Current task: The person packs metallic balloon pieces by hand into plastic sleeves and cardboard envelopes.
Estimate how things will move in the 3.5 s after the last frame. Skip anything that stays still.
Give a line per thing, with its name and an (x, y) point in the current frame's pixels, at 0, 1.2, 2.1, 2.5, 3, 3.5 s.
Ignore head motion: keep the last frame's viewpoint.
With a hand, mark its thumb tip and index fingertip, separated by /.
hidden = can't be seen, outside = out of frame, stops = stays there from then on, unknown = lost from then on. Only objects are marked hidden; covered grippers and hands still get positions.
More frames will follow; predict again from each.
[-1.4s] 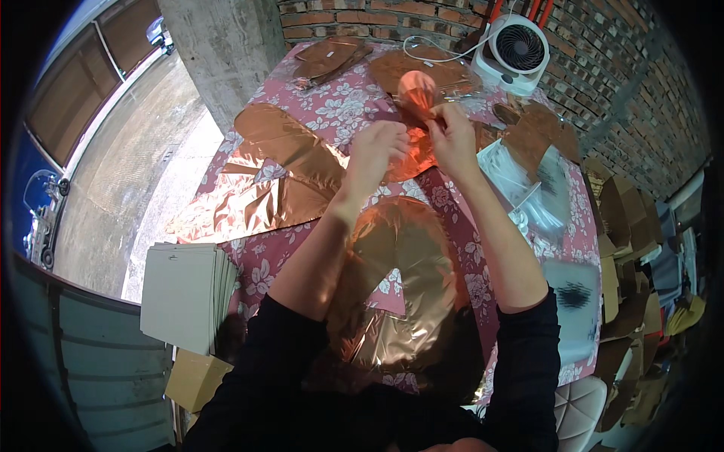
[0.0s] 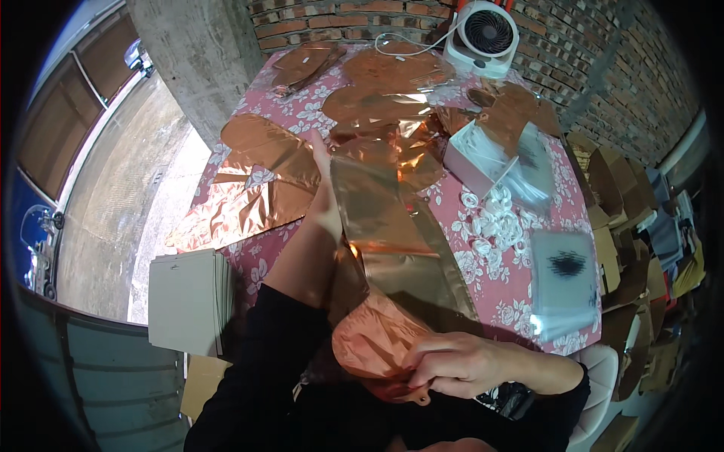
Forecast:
long copper foil letter balloon: (382, 266) (402, 285) (381, 273) (384, 284) (382, 296) (394, 296)
left hand: (321, 129)/(369, 123) (338, 368)/(394, 305) (313, 361)/(310, 358) (312, 365)/(310, 360) (330, 359)/(323, 352) (346, 339)/(345, 331)
right hand: (428, 381)/(420, 381) (415, 372)/(409, 373) (388, 164)/(393, 162) (400, 141)/(404, 128) (449, 350)/(444, 320) (413, 374)/(413, 364)

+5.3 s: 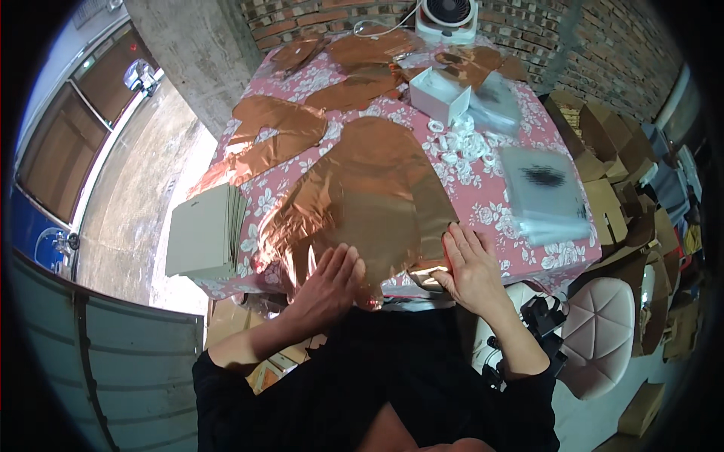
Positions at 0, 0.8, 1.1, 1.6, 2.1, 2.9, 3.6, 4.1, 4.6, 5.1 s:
long copper foil letter balloon: (377, 201) (390, 204) (393, 205) (391, 206) (383, 207) (381, 204) (381, 204) (380, 199) stops
left hand: (350, 291)/(358, 260) (349, 295)/(360, 268) (346, 294)/(359, 267) (342, 293)/(355, 267) (331, 291)/(343, 267) (325, 283)/(338, 261) (325, 282)/(339, 260) (328, 271)/(338, 249) (334, 268)/(336, 251) (337, 272)/(337, 252)
right hand: (437, 275)/(450, 236) (464, 241)/(469, 222) (441, 235)/(439, 205) (444, 231)/(442, 204) (444, 231)/(442, 204) (445, 232)/(442, 205) (443, 222)/(442, 193) (398, 234)/(391, 212) (377, 267)/(379, 261) (378, 256)/(384, 253)

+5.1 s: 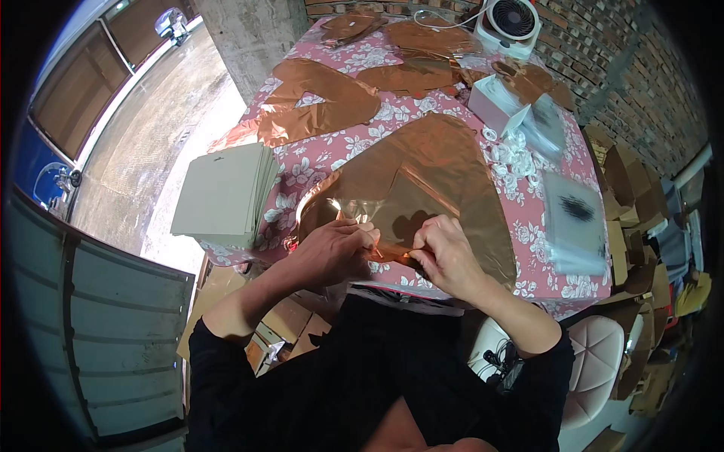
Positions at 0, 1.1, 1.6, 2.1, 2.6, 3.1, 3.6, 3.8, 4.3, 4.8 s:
left hand: (365, 262)/(371, 242) (362, 259)/(372, 242) (356, 264)/(363, 254) (355, 264)/(360, 254) (354, 262)/(360, 250) (359, 254)/(371, 234) (416, 221)/(436, 202) (414, 220)/(433, 199) (405, 161)/(396, 134) (400, 159)/(398, 129)
right hand: (415, 254)/(424, 252) (439, 267)/(447, 268) (481, 233)/(487, 208) stops

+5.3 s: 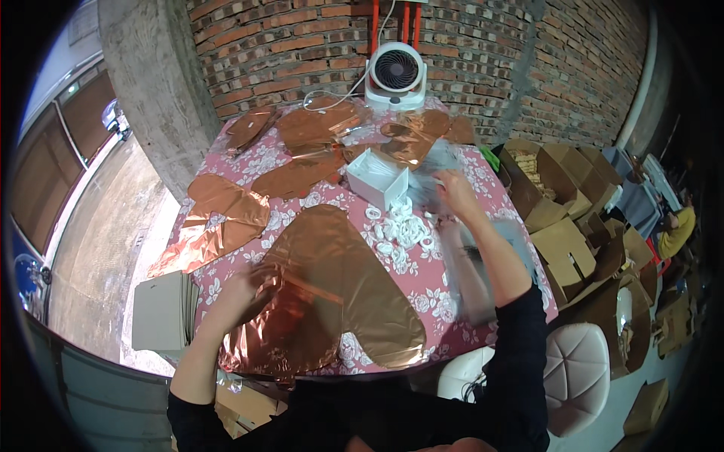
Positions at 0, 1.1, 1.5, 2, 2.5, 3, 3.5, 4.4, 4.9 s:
tapered copper foil balloon: (414, 140) (410, 149) (405, 154) (411, 143) (367, 128) (374, 147) (378, 152) (273, 137) (284, 156)
stack of copper foil balloons: (420, 136) (420, 136) (419, 136) (416, 147) (399, 140) (403, 139) (409, 142) (418, 140) (416, 139)
left hand: (274, 289)/(276, 271) (258, 310)/(257, 300) (256, 317)/(257, 303) (262, 315)/(262, 302) (302, 248)/(302, 230) (358, 149)/(352, 144) (369, 149)/(369, 146) (224, 108)/(225, 124) (244, 127)/(235, 138)
right hand: (441, 188)/(436, 179) (407, 168)/(411, 166) (411, 151)/(413, 154) (415, 120)/(415, 123) (393, 111)/(394, 113) (396, 145)/(397, 139) (399, 148)/(411, 141) (426, 149)/(430, 153) (332, 192)/(336, 178)

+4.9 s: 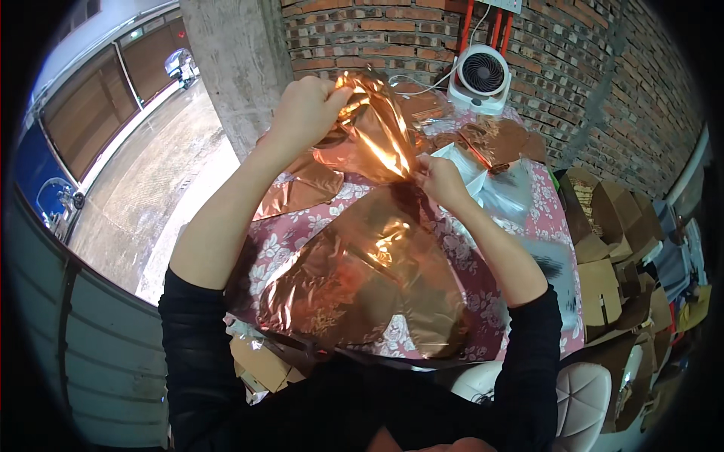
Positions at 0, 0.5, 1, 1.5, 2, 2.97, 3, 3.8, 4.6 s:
tapered copper foil balloon: (368, 130) (355, 243) (353, 262) (359, 263) (359, 265) (358, 258) stops
left hand: (342, 92)/(329, 101) (294, 267)/(298, 257) (336, 331)/(340, 311) (329, 333)/(338, 308) (338, 336)/(342, 313) (317, 336)/(325, 315) (313, 335)/(319, 314) (281, 331)/(293, 344) (295, 322)/(299, 324)
right hand: (408, 175)/(414, 163) (415, 167)/(414, 160) (438, 221)/(424, 206) (499, 282)/(489, 269) (463, 303)/(451, 290) (367, 311)/(376, 273) (367, 311)/(376, 273) unknown

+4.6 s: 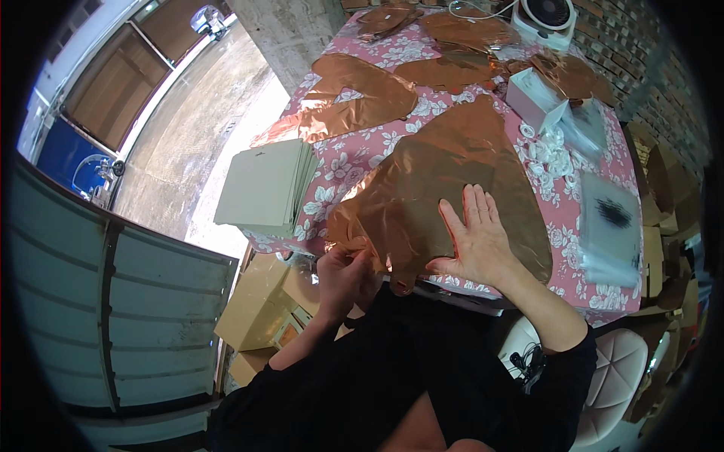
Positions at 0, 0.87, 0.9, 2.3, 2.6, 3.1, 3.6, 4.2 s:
left hand: (368, 250)/(371, 253) (415, 260)/(403, 251) (416, 259)/(405, 251) (407, 260)/(407, 223) (412, 263)/(426, 229) (415, 262)/(422, 212) (421, 269)/(433, 224) (414, 272)/(427, 227)

